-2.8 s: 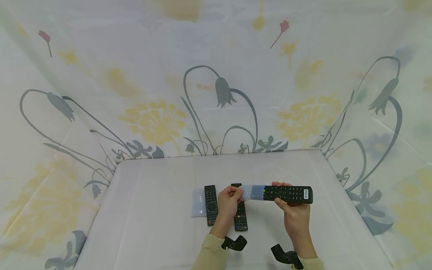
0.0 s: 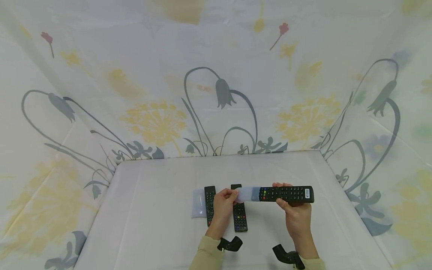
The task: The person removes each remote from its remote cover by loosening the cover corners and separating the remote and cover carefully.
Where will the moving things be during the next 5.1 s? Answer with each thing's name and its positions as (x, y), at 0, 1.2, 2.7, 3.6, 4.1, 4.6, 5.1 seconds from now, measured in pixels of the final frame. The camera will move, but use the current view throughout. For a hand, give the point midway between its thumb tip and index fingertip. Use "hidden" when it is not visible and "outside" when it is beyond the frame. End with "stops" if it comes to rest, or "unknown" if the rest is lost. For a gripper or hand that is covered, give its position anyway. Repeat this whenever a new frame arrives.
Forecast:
black remote with white label: (283, 194) (285, 194) (306, 194) (295, 203) (287, 209) (283, 210) (282, 210)
translucent pale blue remote cover: (248, 194) (247, 194) (231, 185) (234, 195) (242, 199) (257, 209) (262, 211)
left hand: (239, 191) (238, 192) (223, 185) (229, 186) (239, 190) (254, 196) (262, 200)
right hand: (280, 191) (283, 190) (304, 187) (296, 189) (286, 195) (282, 201) (282, 202)

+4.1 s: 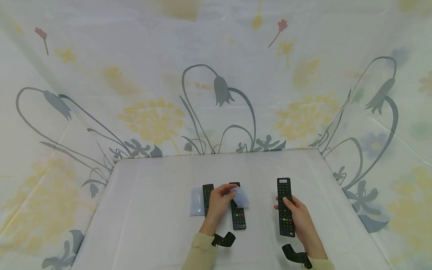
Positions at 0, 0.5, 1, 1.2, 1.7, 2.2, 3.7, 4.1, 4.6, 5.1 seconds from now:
black remote with white label: (286, 207) (281, 208) (280, 208) (280, 208) (276, 209) (269, 209) (264, 203) stops
translucent pale blue remote cover: (240, 197) (256, 207) (261, 209) (261, 209) (260, 209) (252, 206) stops
left hand: (237, 188) (253, 194) (260, 198) (262, 197) (258, 196) (251, 192) (246, 185) (239, 185) (228, 185) (218, 189)
right hand: (284, 193) (280, 199) (280, 200) (281, 200) (280, 202) (274, 202) (270, 198) stops

